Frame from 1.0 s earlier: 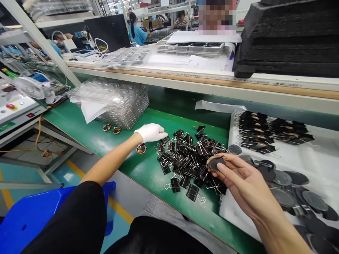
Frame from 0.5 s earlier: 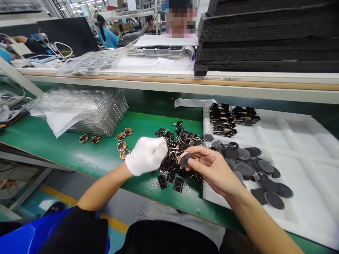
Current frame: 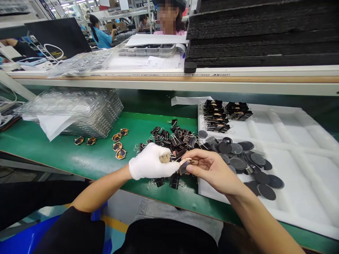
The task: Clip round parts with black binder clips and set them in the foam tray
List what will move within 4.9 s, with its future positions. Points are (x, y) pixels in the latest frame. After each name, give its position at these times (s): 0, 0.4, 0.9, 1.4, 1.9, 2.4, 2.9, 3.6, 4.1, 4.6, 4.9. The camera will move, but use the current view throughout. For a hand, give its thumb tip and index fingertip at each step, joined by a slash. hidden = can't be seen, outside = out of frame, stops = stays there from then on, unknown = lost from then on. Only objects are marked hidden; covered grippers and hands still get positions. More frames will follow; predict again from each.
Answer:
round gold part with dark disc: (184, 166) (193, 151) (186, 153) (201, 130) (190, 138) (170, 151) (170, 148) (179, 152) (183, 165) (192, 157) (193, 160)
black binder clip: (179, 153) (181, 157) (178, 159) (199, 140) hidden hidden hidden hidden hidden hidden hidden
black binder clip: hidden hidden hidden hidden hidden hidden hidden (159, 134) (174, 154) (179, 159) (180, 162)
left hand: (177, 164)/(159, 164) (170, 164)/(158, 167) (173, 166)/(161, 171) (167, 125)/(160, 126) (167, 124)/(157, 126) (168, 135)/(156, 136) (161, 123)/(160, 129) (156, 133)/(156, 137) (172, 161)/(155, 157) (167, 159)/(151, 161) (169, 163)/(154, 165)
right hand: (184, 169)/(182, 163) (192, 150)/(190, 146) (185, 155)/(183, 150) (203, 128)/(200, 129) (189, 142)/(187, 138) (170, 154)/(169, 150) (170, 149)/(169, 144) (181, 152)/(180, 147) (178, 166)/(176, 161) (186, 158)/(182, 153) (184, 165)/(180, 157)

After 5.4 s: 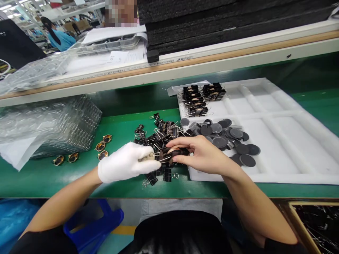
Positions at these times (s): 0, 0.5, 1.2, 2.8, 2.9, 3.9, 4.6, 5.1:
round gold part with dark disc: (175, 152) (180, 144) (229, 94) (215, 101) stops
black binder clip: (185, 152) (191, 140) (236, 93) (220, 100) stops
black binder clip: (166, 158) (170, 144) (223, 95) (211, 103) stops
gold-rimmed round part: hidden hidden hidden (117, 168) (116, 162) (167, 139) (167, 137) (168, 141)
dark round disc: hidden hidden hidden hidden (186, 146) (169, 143) (169, 141) (171, 144)
black binder clip: hidden hidden hidden hidden hidden hidden (161, 128) (165, 136)
left hand: (156, 160)/(144, 166) (170, 146)/(159, 155) (130, 130)/(134, 127) (119, 169)/(114, 168) (117, 162)/(116, 164) (160, 138)/(163, 132) (146, 121)/(144, 135) (164, 152)/(143, 150)
right hand: (171, 158)/(164, 148) (183, 151)/(181, 124) (220, 98)/(222, 94) unknown

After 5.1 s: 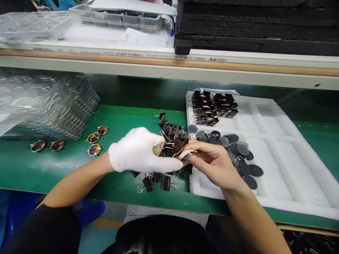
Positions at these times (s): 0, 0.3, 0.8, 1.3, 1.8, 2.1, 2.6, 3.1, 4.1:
gold-rimmed round part: (186, 153) (193, 144) (197, 135) (223, 128) (211, 129) (183, 150) (186, 152) (185, 154) (194, 153)
dark round disc: (188, 157) (196, 146) (198, 136) (225, 129) (214, 130) (185, 152) (187, 155) (187, 156) (194, 156)
black binder clip: (179, 145) (181, 145) (186, 141) (216, 137) (208, 142) (197, 156) (200, 154) (199, 155) (209, 156)
black binder clip: hidden hidden hidden hidden (143, 133) (169, 133) (178, 145) (177, 148) (183, 151)
left hand: (174, 162)/(150, 156) (170, 152)/(151, 152) (176, 151)/(159, 157) (152, 122)/(140, 132) (143, 129)/(133, 133) (162, 130)/(150, 137) (172, 152)/(153, 150) (175, 155)/(155, 153) (174, 142)/(170, 162)
right hand: (186, 157)/(182, 155) (197, 142)/(192, 140) (199, 134)/(194, 132) (227, 124)/(216, 128) (215, 129)/(210, 133) (185, 150)/(184, 145) (186, 153)/(187, 147) (187, 155)/(186, 149) (195, 156)/(196, 151)

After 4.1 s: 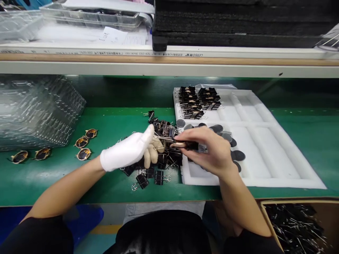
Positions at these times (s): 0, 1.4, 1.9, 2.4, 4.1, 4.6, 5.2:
gold-rimmed round part: (179, 145) (216, 107) (213, 110) stops
black binder clip: (191, 145) (221, 107) (219, 109) stops
black binder clip: (169, 144) (208, 109) stops
gold-rimmed round part: (84, 154) (84, 154) (84, 154) (88, 156) (176, 126) (180, 128) (182, 126)
dark round disc: hidden hidden (202, 135) hidden (178, 128) (180, 130) (182, 127)
left hand: (160, 137)/(159, 156) (155, 139)/(158, 138) unknown
right hand: (181, 147)/(180, 142) (211, 111)/(215, 104) (206, 140)/(204, 132) unknown

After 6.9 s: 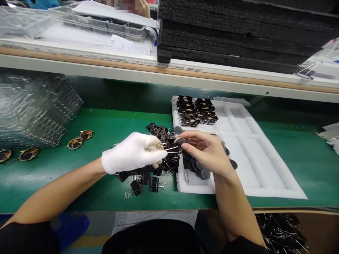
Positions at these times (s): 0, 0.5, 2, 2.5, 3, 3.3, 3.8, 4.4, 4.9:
gold-rimmed round part: (181, 141) (187, 136) hidden (179, 137) (181, 135) (181, 151) (192, 148) (215, 121) (211, 126)
dark round disc: (182, 143) (188, 138) hidden (182, 136) (182, 138) (178, 151) (186, 148) hidden hidden
black binder clip: (173, 149) (178, 137) (166, 160) (192, 133) (193, 136) (194, 153) (207, 147) (220, 122) (216, 125)
black binder clip: hidden hidden (156, 155) (169, 142) (174, 145) (169, 150) (177, 152) (208, 123) (205, 126)
left hand: (166, 152)/(161, 157) (155, 129)/(153, 133) (161, 157)/(138, 155) (164, 148)/(143, 153) (167, 147)/(152, 157) (170, 136)/(162, 159) (168, 157)/(169, 143) (163, 153)/(165, 148) (109, 131)/(112, 126)
right hand: (181, 144)/(178, 137) (186, 138)/(186, 132) (169, 173)/(168, 158) (181, 136)/(185, 131) (178, 140)/(186, 133) (179, 158)/(188, 141) (191, 145)/(188, 142) (209, 123)/(210, 122) (221, 147)/(216, 142)

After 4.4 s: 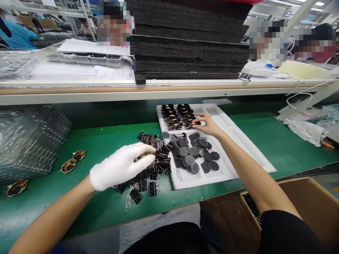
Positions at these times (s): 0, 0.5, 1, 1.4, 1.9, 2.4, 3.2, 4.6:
gold-rimmed round part: (79, 155) (80, 155) (80, 155) (100, 148) (146, 137) (149, 137) (148, 144) (153, 158)
dark round disc: hidden (204, 144) (197, 133) (157, 154) (150, 142) (155, 138) (151, 144) (156, 158)
left hand: (154, 157)/(156, 153) (104, 147)/(105, 143) (87, 158)/(82, 151) (100, 150)/(105, 145) (144, 141)/(146, 138) (146, 140)/(151, 142) (153, 146)/(153, 144) (144, 137)/(146, 131)
right hand: (192, 125)/(192, 123) (204, 144)/(200, 140) (193, 133)/(191, 137) (155, 158)/(153, 155) (149, 144)/(156, 139) (155, 142)/(155, 135) (150, 153)/(150, 138) (154, 159)/(153, 153)

